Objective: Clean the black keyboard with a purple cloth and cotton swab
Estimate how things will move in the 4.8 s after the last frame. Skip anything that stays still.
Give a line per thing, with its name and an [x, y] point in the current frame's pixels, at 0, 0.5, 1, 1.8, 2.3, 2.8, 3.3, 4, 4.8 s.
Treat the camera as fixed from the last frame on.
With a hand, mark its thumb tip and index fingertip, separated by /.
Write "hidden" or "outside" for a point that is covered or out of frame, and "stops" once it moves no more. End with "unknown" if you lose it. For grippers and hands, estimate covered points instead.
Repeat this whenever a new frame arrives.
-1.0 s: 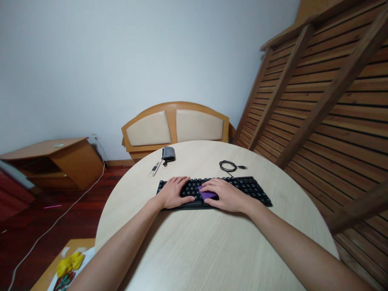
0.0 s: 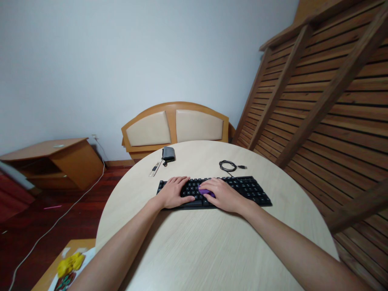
purple cloth: [206, 191] [215, 195] [220, 182] [212, 196] [220, 176] [221, 181] [214, 194] [202, 198] [217, 175]
black keyboard: [213, 192] [213, 192] [213, 192] [213, 192] [213, 192] [212, 192] [198, 188] stops
left hand: [195, 199]/[191, 178] [194, 199]/[191, 178] [194, 199]/[191, 178] [194, 199]/[192, 178] [194, 199]/[191, 178] [194, 199]/[191, 178] [185, 193]/[181, 175] [182, 193]/[182, 175] [182, 193]/[185, 177]
right hand: [205, 194]/[199, 191] [217, 199]/[208, 198] [219, 185]/[214, 182] [210, 201]/[205, 198] [217, 181]/[213, 177] [220, 185]/[215, 183] [218, 199]/[210, 197] [209, 203]/[202, 204] [218, 176]/[214, 174]

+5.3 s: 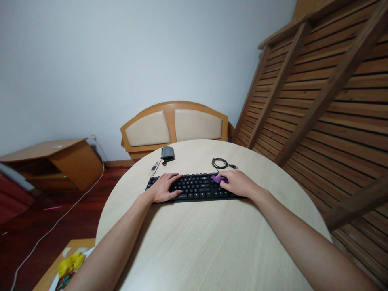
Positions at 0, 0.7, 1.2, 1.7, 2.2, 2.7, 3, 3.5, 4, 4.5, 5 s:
purple cloth: [219, 179] [222, 168] [216, 176] [219, 183] [220, 172] [213, 179] [215, 185] [218, 172] [219, 182] [221, 172] [221, 178]
right hand: [222, 182]/[216, 180] [224, 172]/[218, 168] [217, 180]/[211, 177] [223, 187]/[215, 184] [220, 175]/[215, 172] [217, 181]/[208, 179] [219, 187]/[209, 185] [222, 175]/[213, 171] [223, 185]/[213, 183] [224, 174]/[217, 172] [226, 181]/[218, 179]

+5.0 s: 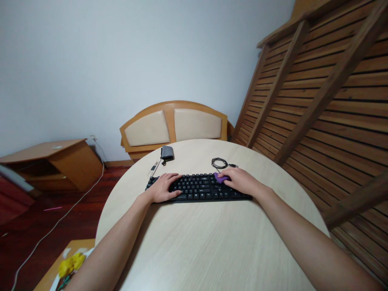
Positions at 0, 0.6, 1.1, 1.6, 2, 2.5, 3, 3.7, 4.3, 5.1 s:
purple cloth: [221, 178] [223, 182] [222, 183] [220, 182] [221, 188] [214, 185] [218, 190] [219, 188] [226, 168] [225, 174]
right hand: [226, 180]/[218, 178] [227, 185]/[219, 184] [225, 184]/[218, 186] [224, 184]/[216, 184] [226, 191]/[220, 192] [220, 187]/[211, 185] [222, 192]/[219, 195] [222, 191]/[216, 190] [227, 172]/[219, 166] [224, 177]/[221, 177]

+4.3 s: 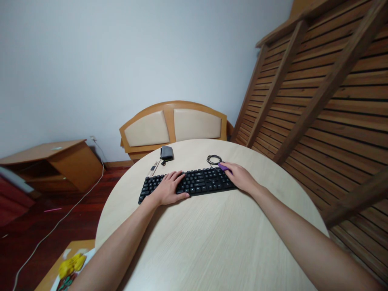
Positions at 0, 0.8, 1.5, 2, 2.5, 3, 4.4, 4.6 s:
purple cloth: [224, 167] [223, 173] [226, 175] [222, 171] [224, 174] [226, 177] [229, 175] [225, 174]
right hand: [226, 171]/[218, 165] [223, 176]/[220, 176] [228, 178]/[220, 178] [225, 173]/[217, 171] [226, 175]/[219, 175] [227, 178]/[220, 178] [230, 179]/[223, 178] [226, 176]/[220, 176]

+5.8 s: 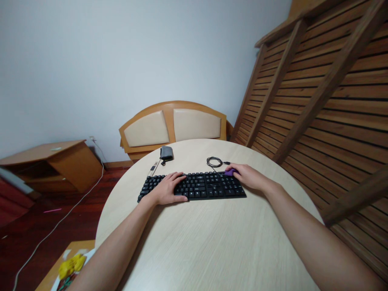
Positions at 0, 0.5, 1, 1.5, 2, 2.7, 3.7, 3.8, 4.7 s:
purple cloth: [231, 171] [233, 173] [232, 176] [238, 186] [231, 173] [233, 180] [226, 173] [224, 172] [232, 189]
left hand: [187, 201]/[186, 177] [186, 200]/[186, 177] [184, 198]/[183, 176] [184, 198]/[183, 176] [184, 198]/[184, 176] [184, 198]/[183, 176] [208, 199]/[203, 173] [207, 197]/[202, 173] unknown
right hand: [233, 174]/[225, 172] [235, 175]/[226, 173] [234, 179]/[226, 178] [238, 190]/[235, 189] [231, 175]/[225, 174] [233, 184]/[227, 182] [227, 175]/[220, 175] [226, 174]/[220, 174] [234, 192]/[228, 192]

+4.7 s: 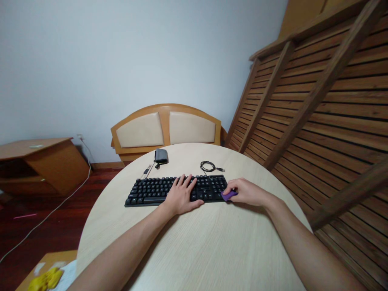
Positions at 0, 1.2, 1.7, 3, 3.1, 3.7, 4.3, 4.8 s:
purple cloth: [229, 195] [223, 188] [223, 186] [226, 178] [225, 178] [228, 190] [229, 178] [230, 187]
right hand: [231, 199]/[224, 198] [222, 190]/[215, 190] [223, 189]/[216, 188] [224, 181]/[218, 180] [224, 179]/[218, 178] [226, 194]/[221, 193] [226, 180]/[221, 178] [229, 190]/[223, 186]

